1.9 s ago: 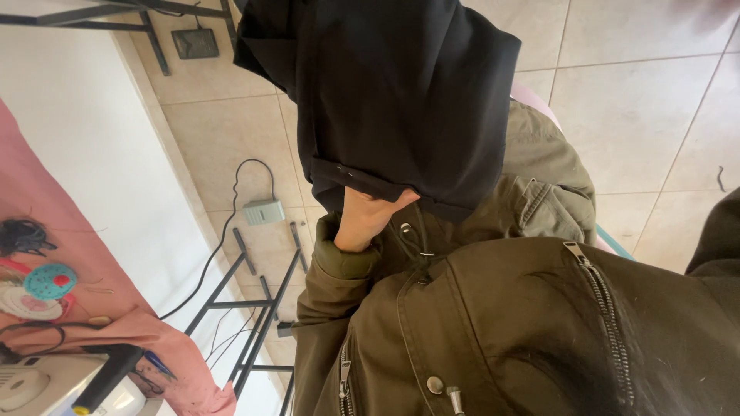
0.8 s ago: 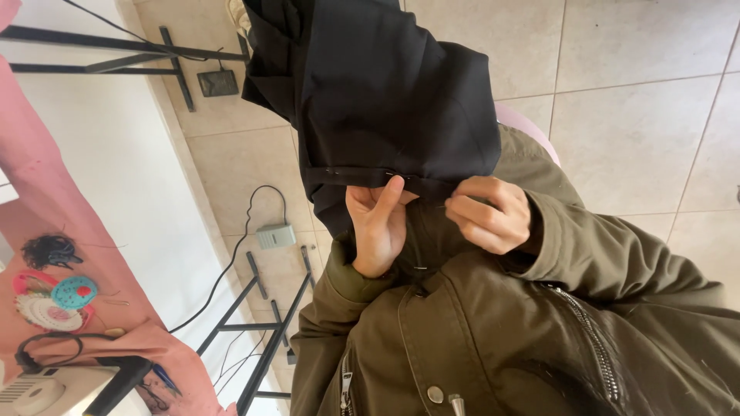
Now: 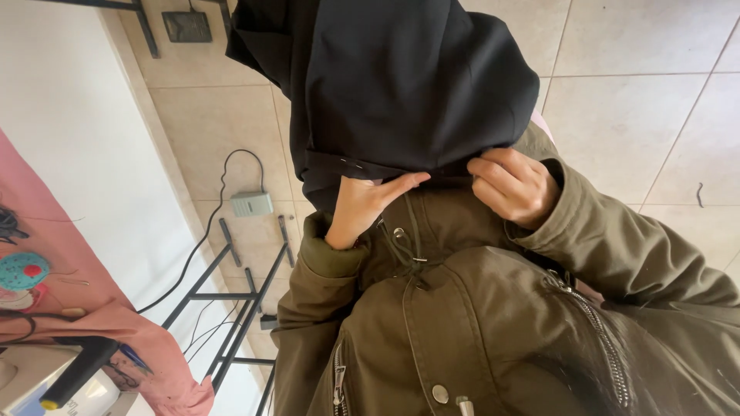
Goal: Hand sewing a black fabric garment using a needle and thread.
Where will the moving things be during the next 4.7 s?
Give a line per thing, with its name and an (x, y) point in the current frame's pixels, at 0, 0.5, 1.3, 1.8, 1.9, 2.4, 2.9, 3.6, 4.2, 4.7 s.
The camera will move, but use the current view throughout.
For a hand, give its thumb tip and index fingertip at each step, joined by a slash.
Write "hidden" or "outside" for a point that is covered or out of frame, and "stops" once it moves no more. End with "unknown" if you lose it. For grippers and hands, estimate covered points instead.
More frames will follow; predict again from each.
black fabric garment: (399, 87) (395, 106) hidden hidden hidden hidden hidden hidden hidden hidden
sewing needle with thread: hidden (481, 232) (468, 218) (465, 215) (466, 214) (467, 215) hidden hidden hidden (469, 220)
left hand: (417, 180)/(416, 162) (432, 212)/(429, 179) unknown
right hand: (486, 185)/(481, 177) (503, 220)/(496, 212) (486, 208)/(484, 200) (490, 206)/(480, 198) (490, 207)/(481, 197) (487, 206)/(483, 197) (482, 207)/(487, 198) stops

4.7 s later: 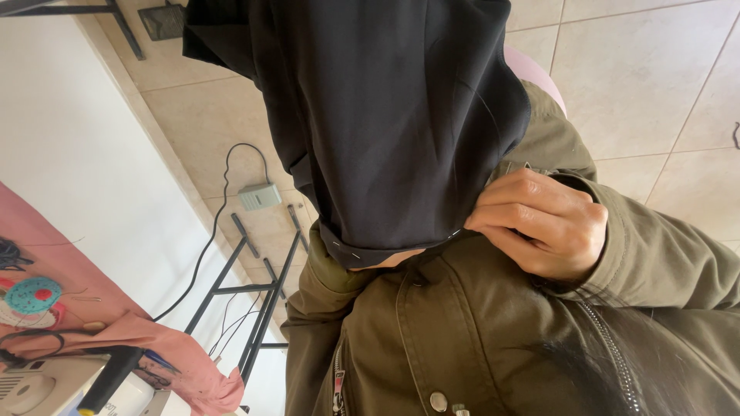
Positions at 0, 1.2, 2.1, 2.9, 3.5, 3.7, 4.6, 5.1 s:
right hand: (476, 217)/(477, 211) (475, 215)/(476, 213) (475, 218)/(480, 215) (474, 219)/(477, 216) (477, 214)/(480, 213) (482, 216)/(482, 212) (487, 234)/(481, 222) (477, 221)/(482, 216)

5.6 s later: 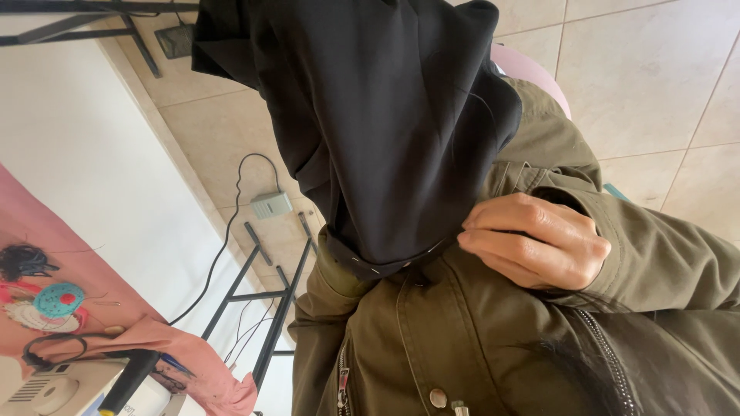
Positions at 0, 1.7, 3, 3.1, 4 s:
black fabric garment: (384, 121) (382, 102) (337, 124) (327, 89) (336, 105)
left hand: (403, 204)/(402, 184) (413, 204)/(342, 165) (364, 176)/(369, 155) (373, 174)/(374, 155) (411, 192)/(386, 143)
right hand: (456, 230)/(466, 226) (444, 221)/(452, 211) (482, 175)/(483, 178) (463, 148)/(450, 145) (486, 166)/(497, 151)

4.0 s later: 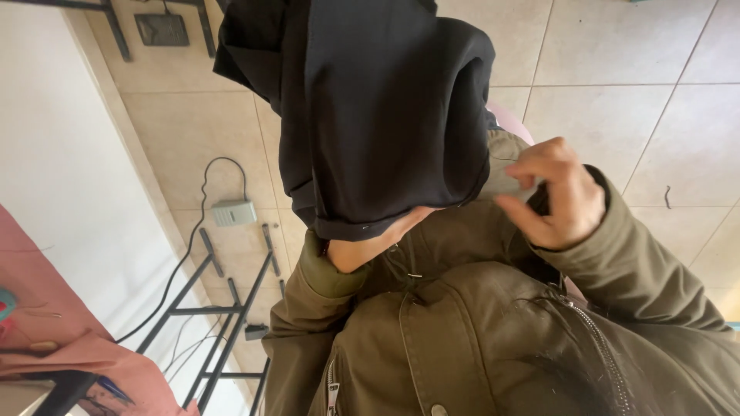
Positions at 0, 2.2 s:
right hand: (503, 188)/(518, 175) (601, 235)/(638, 245)

